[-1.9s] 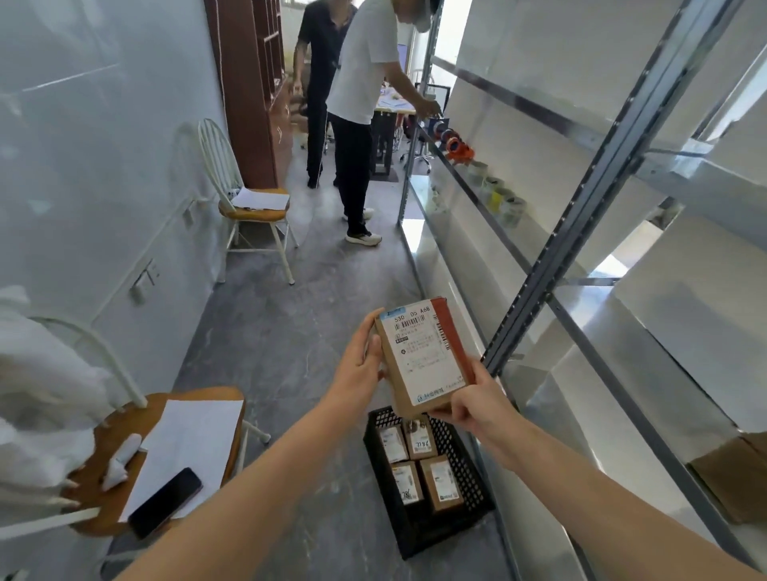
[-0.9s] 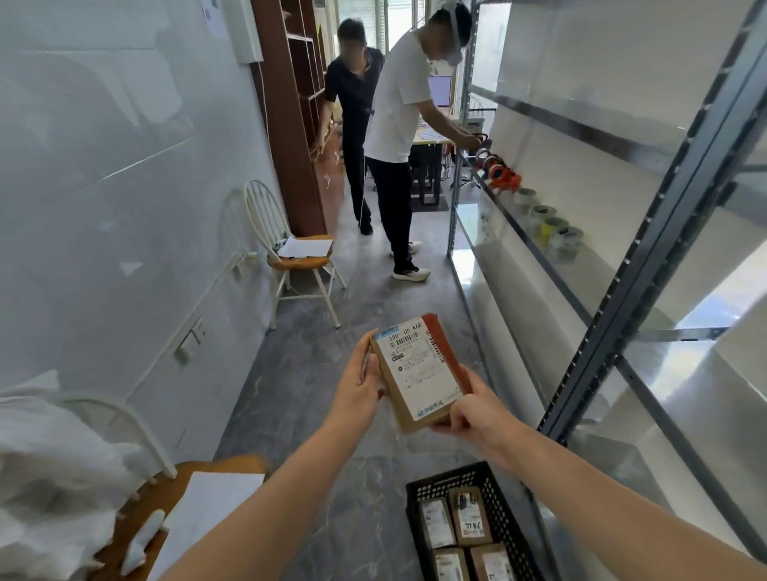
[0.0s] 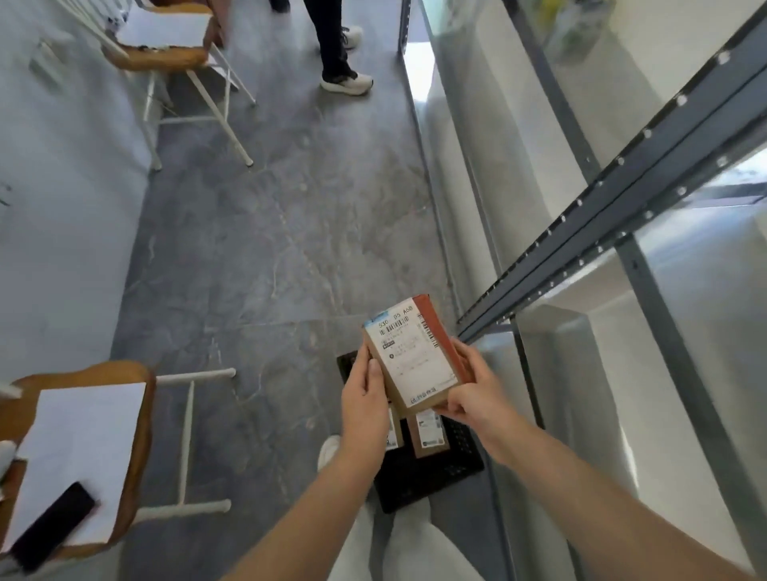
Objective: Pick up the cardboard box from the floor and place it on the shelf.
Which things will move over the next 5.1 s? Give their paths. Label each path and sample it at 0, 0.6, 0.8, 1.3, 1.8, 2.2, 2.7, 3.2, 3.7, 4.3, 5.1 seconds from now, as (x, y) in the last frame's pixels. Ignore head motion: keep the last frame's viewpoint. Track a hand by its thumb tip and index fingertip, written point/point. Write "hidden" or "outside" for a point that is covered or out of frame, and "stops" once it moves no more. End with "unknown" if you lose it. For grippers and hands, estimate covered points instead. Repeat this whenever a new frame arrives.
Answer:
cardboard box with red edge stripe and white label: (416, 355) (382, 393) (379, 386) (367, 374) (367, 372) (367, 372) hidden hidden hidden hidden hidden
left hand: (375, 361)/(369, 334) (365, 413)/(366, 394) (374, 406)/(369, 387) (369, 400)/(356, 381) (362, 391)/(358, 375) (372, 256)/(360, 223) unknown
right hand: (448, 403)/(446, 339) (399, 418)/(400, 395) (388, 399)/(395, 385) (381, 385)/(378, 381) (399, 372)/(397, 356) (437, 244)/(445, 217) unknown

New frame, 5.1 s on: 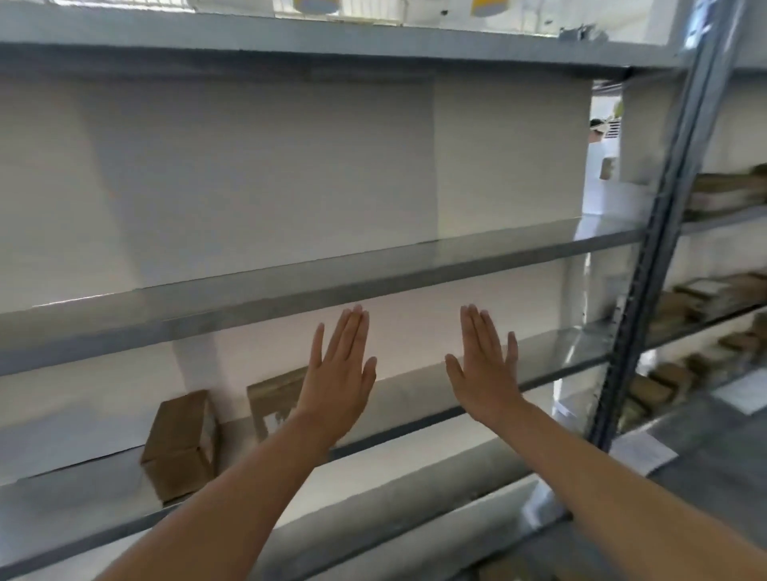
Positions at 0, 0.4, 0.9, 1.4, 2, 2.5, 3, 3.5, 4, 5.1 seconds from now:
left hand: (370, 356)/(358, 318) (543, 355)/(542, 312) (584, 370)/(589, 334) (635, 406)/(643, 370) outside outside outside outside outside outside
right hand: (451, 349)/(472, 304) (617, 369)/(653, 326) (655, 408)/(693, 373) outside outside outside outside outside outside outside

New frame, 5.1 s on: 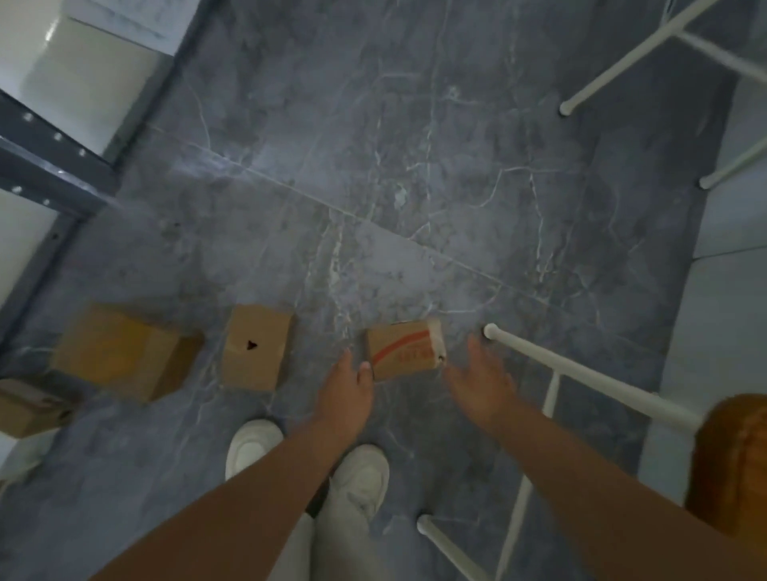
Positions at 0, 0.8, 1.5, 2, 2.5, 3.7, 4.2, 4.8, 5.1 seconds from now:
cardboard box with red print and clear tape: (405, 349) (412, 266) hidden hidden hidden hidden hidden hidden hidden
left hand: (364, 361)/(348, 348) (339, 262)/(368, 253) unknown
right hand: (445, 359)/(468, 333) (495, 234)/(482, 262) unknown

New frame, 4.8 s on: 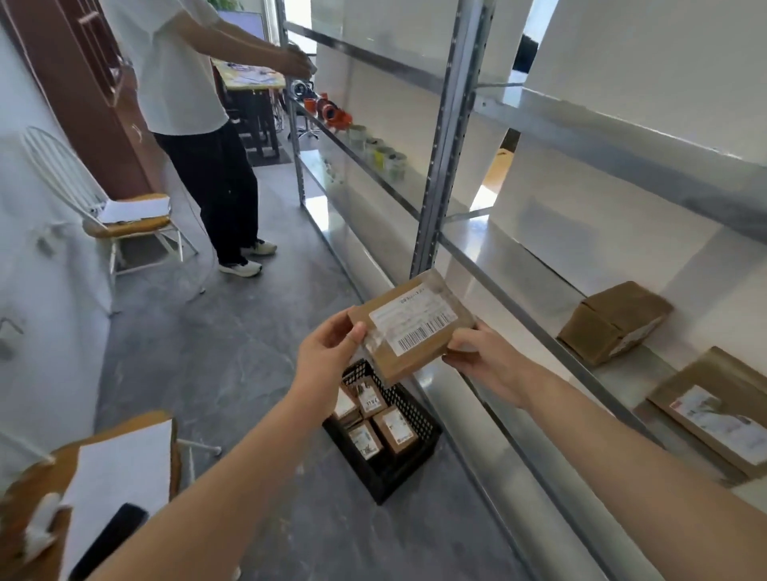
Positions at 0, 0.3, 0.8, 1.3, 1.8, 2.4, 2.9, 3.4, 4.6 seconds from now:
cardboard box with red print and clear tape: (412, 326) (365, 311) (360, 247) (370, 244) (360, 266) (369, 348) (371, 384) (360, 384) (384, 261)
left hand: (365, 328)/(364, 314) (319, 314)/(316, 300) (334, 254)/(328, 245) (360, 252)/(350, 246) (342, 260)/(337, 264) (348, 335)/(346, 324) (358, 377)/(354, 371) (357, 381)/(348, 381) (380, 155)/(372, 135)
right hand: (451, 350)/(439, 316) (403, 308)/(394, 304) (390, 250)/(379, 251) (397, 240)/(391, 241) (379, 250)/(380, 253) (379, 330)/(378, 325) (381, 369)/(378, 371) (376, 373)/(375, 367) (397, 176)/(401, 145)

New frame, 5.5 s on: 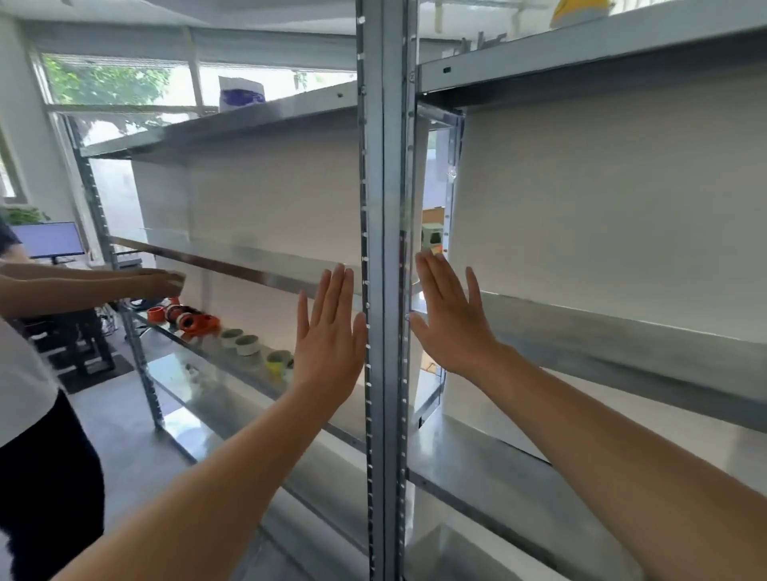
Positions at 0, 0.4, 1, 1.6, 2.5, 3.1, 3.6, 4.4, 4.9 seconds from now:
left hand: (359, 314)/(343, 272) (479, 353)/(463, 304) outside unknown
right hand: (410, 305)/(424, 250) (549, 362)/(569, 293) unknown

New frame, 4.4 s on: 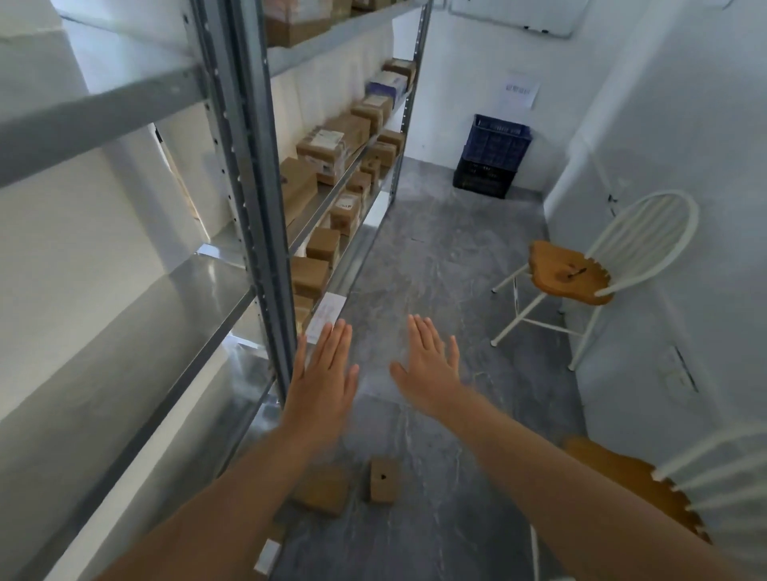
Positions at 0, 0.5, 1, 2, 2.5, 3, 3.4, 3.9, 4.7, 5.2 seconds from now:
cardboard box with yellow-orange tape: (324, 489) (324, 489) (324, 489) (327, 483) (339, 342) (380, 229) (354, 198) (313, 247) outside hidden
left hand: (355, 361)/(346, 326) (323, 392)/(312, 368) (299, 459)/(286, 448) (299, 481)/(302, 486) (303, 346)/(308, 354) (321, 237)/(324, 224) (299, 235)/(303, 230) (319, 305)/(248, 272) unknown
right hand: (394, 358)/(413, 312) (366, 391)/(376, 359) (355, 453)/(359, 428) (348, 447)/(362, 464) (358, 343)/(365, 338) (398, 261)/(409, 221) (386, 232)/(397, 175) (378, 270)/(353, 207) outside unknown

